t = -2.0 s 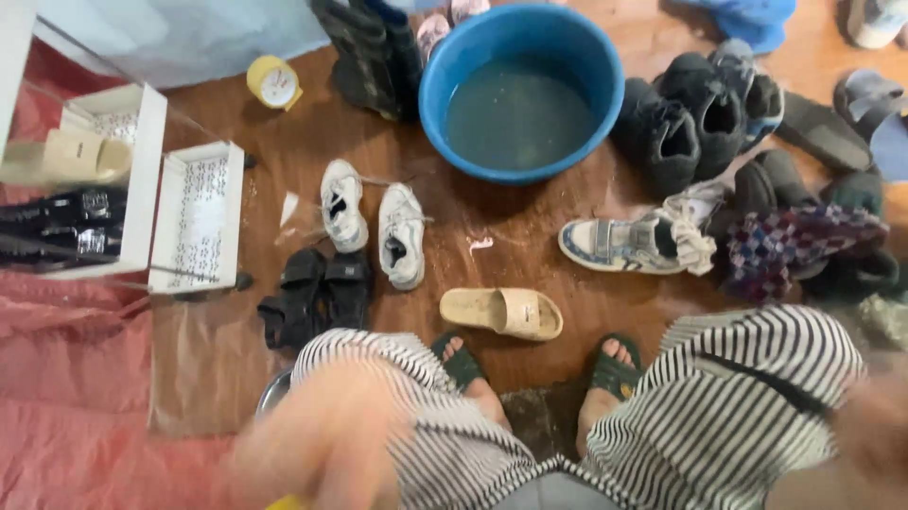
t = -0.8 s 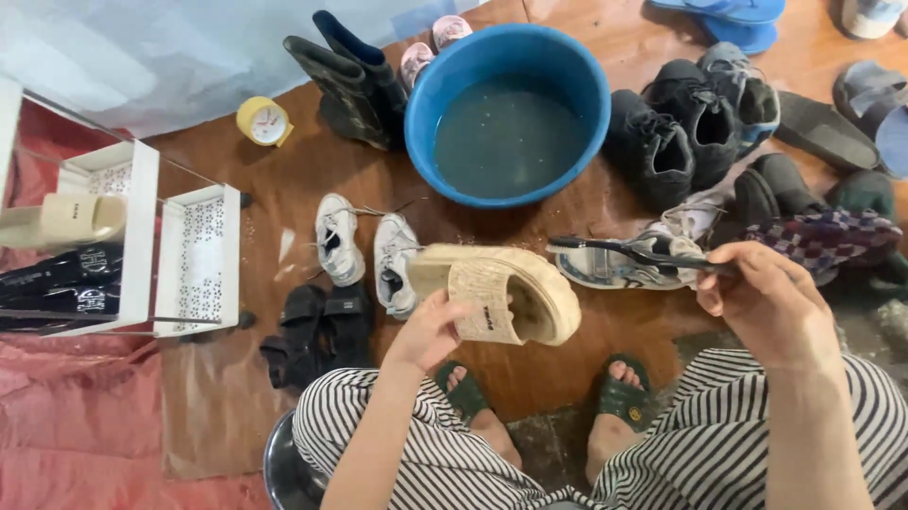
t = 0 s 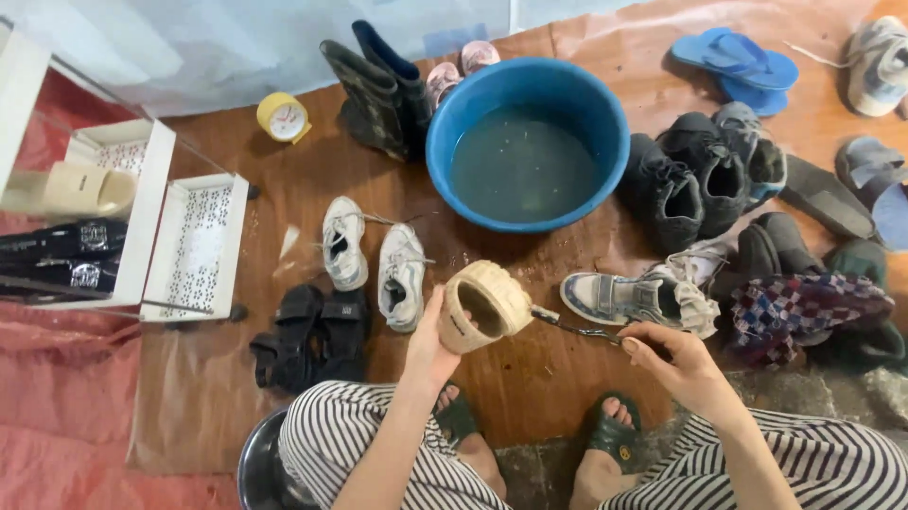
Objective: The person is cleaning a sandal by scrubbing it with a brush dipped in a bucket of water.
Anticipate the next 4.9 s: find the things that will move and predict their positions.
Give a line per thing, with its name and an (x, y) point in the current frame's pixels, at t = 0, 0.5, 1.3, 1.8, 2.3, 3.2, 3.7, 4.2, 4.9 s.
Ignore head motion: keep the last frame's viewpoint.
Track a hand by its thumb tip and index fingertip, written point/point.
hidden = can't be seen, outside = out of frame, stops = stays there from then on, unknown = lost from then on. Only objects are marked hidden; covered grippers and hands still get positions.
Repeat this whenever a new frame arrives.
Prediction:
beige slide sandal: (485, 305) (477, 308) (468, 319) (457, 307) (451, 301) (472, 314) (465, 321) (453, 311) (450, 303)
black toothbrush: (587, 330) (583, 331) (536, 321) (546, 321) (543, 330) (542, 321) (567, 301) (561, 315) (554, 328)
left hand: (437, 293)/(454, 290) (433, 296)/(453, 292) (453, 310)/(458, 301) (419, 303)/(433, 298) (403, 298)/(421, 289) (428, 291)/(433, 295) (436, 300)/(433, 303) (441, 312)/(447, 310) (456, 323)/(459, 327)
right hand: (632, 352)/(621, 341) (624, 343)/(613, 364) (565, 346)/(561, 356) (575, 342)/(571, 349) (574, 348)/(570, 358) (574, 332)/(570, 339) (590, 316)/(594, 319) (588, 332)/(584, 340) (583, 340)/(581, 347)

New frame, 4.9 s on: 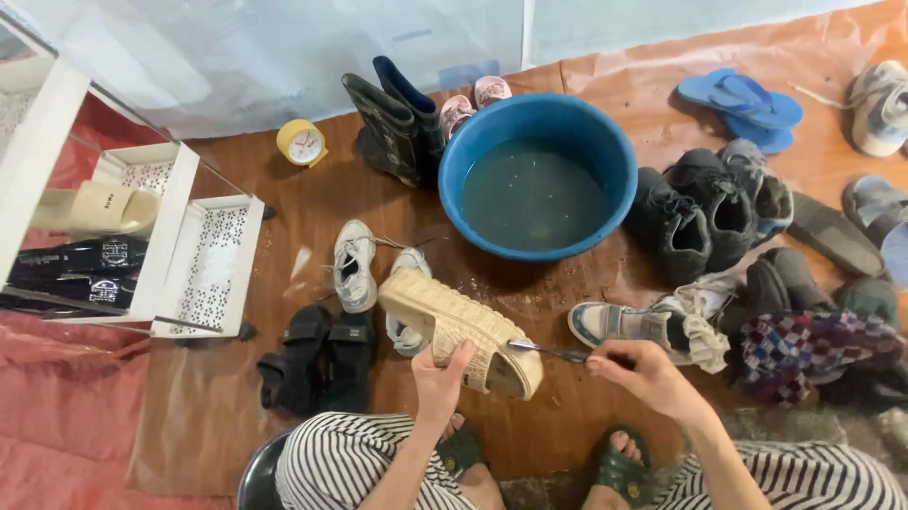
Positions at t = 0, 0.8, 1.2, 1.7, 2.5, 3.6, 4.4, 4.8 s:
beige slide sandal: (461, 329) (462, 333) (466, 335) (470, 329) (485, 334) (486, 311) (491, 322) (497, 318)
black toothbrush: (565, 354) (583, 323) (594, 316) (576, 350) hidden (535, 353) (601, 297) (602, 310)
left hand: (466, 347)/(469, 352) (478, 364)/(480, 366) (482, 370)/(480, 375) (494, 370)/(485, 383) (489, 358)/(493, 357) (437, 312)/(472, 297) (440, 317)/(483, 300) (442, 317)/(490, 302)
right hand: (594, 366)/(592, 374) (605, 334)/(610, 330) (617, 331)/(615, 326) (591, 366)/(585, 366) (621, 321)/(618, 325) (557, 365)/(555, 360) (630, 323)/(634, 323) (622, 333)/(623, 319)

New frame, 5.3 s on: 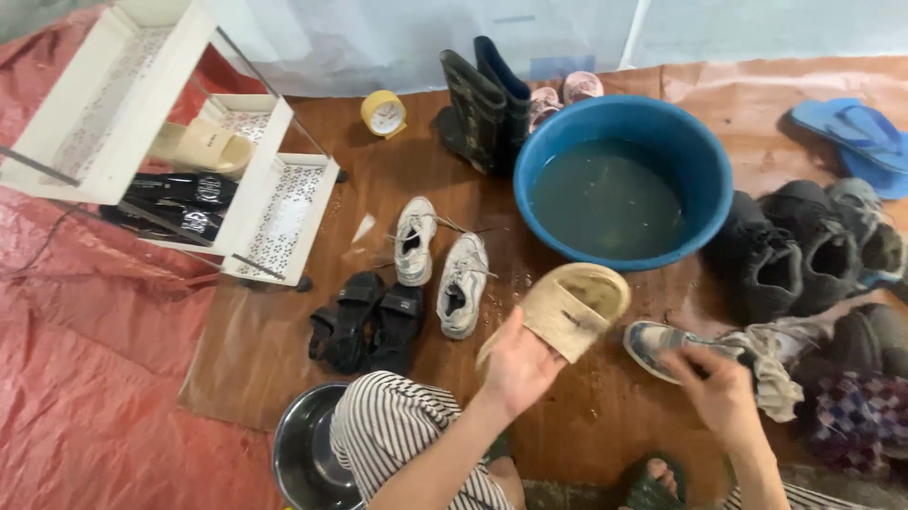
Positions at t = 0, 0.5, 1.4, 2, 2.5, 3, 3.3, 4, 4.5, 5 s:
beige slide sandal: (559, 319) (568, 305) (559, 316) (559, 307) (551, 209) (592, 210) (580, 208) (577, 201) (583, 185) (538, 234)
black toothbrush: (631, 329) (615, 367) (639, 356) (685, 331) hidden hidden hidden (739, 303) (737, 298) (626, 246)
left hand: (519, 304)/(557, 293) (517, 303)/(558, 290) (544, 335)/(549, 295) (534, 314)/(550, 290) (592, 251)/(597, 239) (636, 225)/(619, 245) (623, 234)/(599, 237) (620, 237)/(599, 221) (633, 207)/(613, 187) (538, 216)/(545, 211)
right hand: (667, 364)/(669, 354) (649, 383)/(644, 380) (681, 386)/(673, 387) (729, 374)/(723, 367) outside/(890, 418) outside/(895, 477) (834, 446)/(823, 435) (745, 342)/(723, 343) (757, 337)/(756, 322) (646, 248)/(645, 252)

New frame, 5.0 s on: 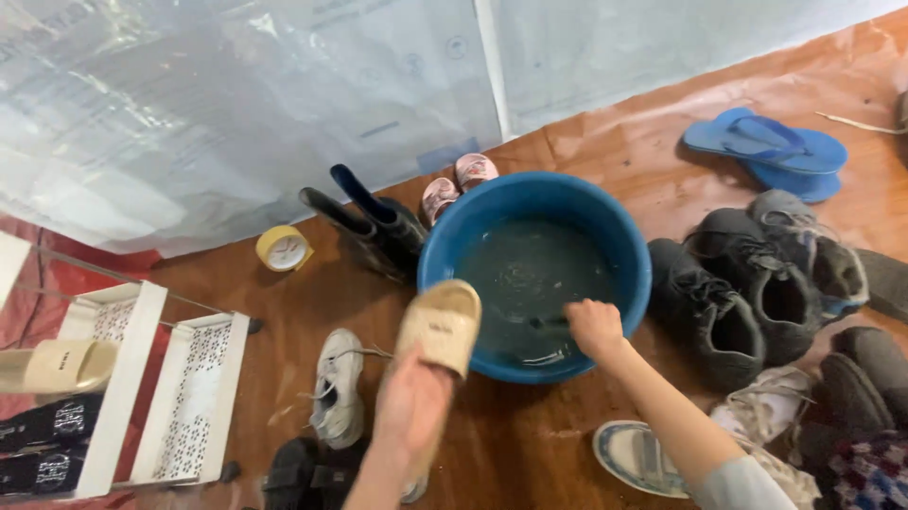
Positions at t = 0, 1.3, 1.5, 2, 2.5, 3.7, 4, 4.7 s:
beige slide sandal: (428, 361) (489, 456) (491, 449) (483, 450) (480, 447) (479, 411) (487, 409) (485, 436)
black toothbrush: (556, 322) (603, 404) (605, 389) (588, 432) (558, 451) (567, 410) (556, 422) (602, 422)
left hand: (418, 344)/(435, 327) (459, 408)/(494, 399) (466, 413)/(499, 404) (475, 422)/(509, 414) (478, 422)/(513, 414) (451, 408)/(488, 395) (444, 410)/(475, 389) (437, 420)/(471, 413)
right hand: (578, 319)/(578, 324) (630, 430)/(621, 417) (642, 418)/(636, 397) (637, 457)/(626, 438) (597, 473)/(587, 462) (609, 433)/(596, 415) (607, 441)/(598, 423) (631, 449)/(619, 431)

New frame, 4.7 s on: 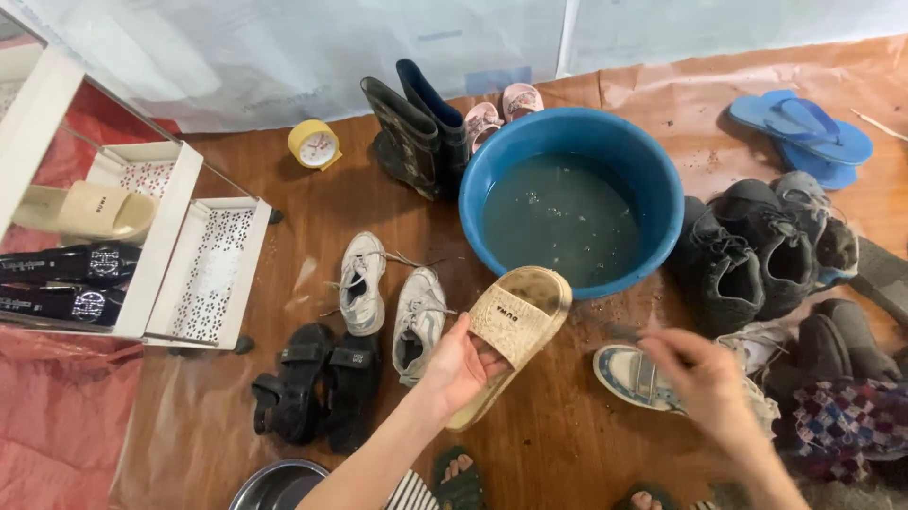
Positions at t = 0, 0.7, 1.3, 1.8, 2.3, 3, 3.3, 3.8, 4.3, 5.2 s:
beige slide sandal: (506, 337) (519, 337) (502, 325) (499, 326) (499, 309) (513, 342) (516, 345) (510, 359) (516, 369) (519, 373)
black toothbrush: (624, 331) (570, 356) (568, 354) (583, 345) (597, 337) (576, 356) (566, 360) (592, 320) (561, 359) (560, 369)
left hand: (464, 317)/(496, 317) (476, 321)/(505, 323) (493, 323)/(521, 332) (494, 325)/(521, 330) (473, 304)/(498, 301) (468, 308)/(492, 309) (490, 305)/(508, 300) (485, 304)/(497, 308) (495, 318)/(509, 312) (509, 313)/(519, 318)
right hand: (647, 355)/(639, 340) (609, 373)/(602, 360) (607, 373)/(600, 365) (638, 360)/(633, 343) (630, 362)/(620, 354) (611, 369)/(604, 358) (599, 371)/(597, 362) (621, 329)/(617, 323) (600, 361)/(595, 356) (587, 355)/(587, 350)

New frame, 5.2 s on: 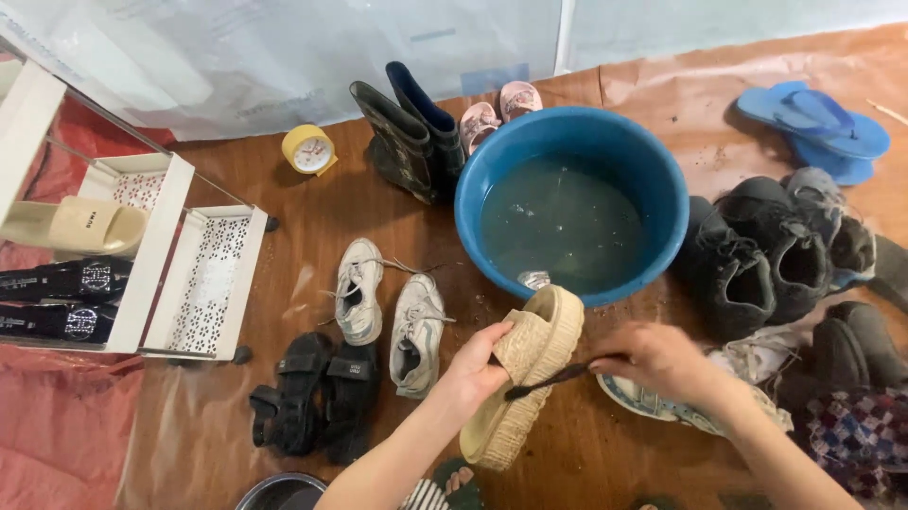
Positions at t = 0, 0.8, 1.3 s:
beige slide sandal: (522, 377) (513, 361) (514, 367)
black toothbrush: (563, 375) (586, 338) (564, 374)
left hand: (511, 316)/(521, 321) (503, 305)/(499, 315) (501, 323)/(510, 316)
right hand: (591, 361)/(590, 355) (627, 345)/(621, 324) (600, 366)/(595, 359)

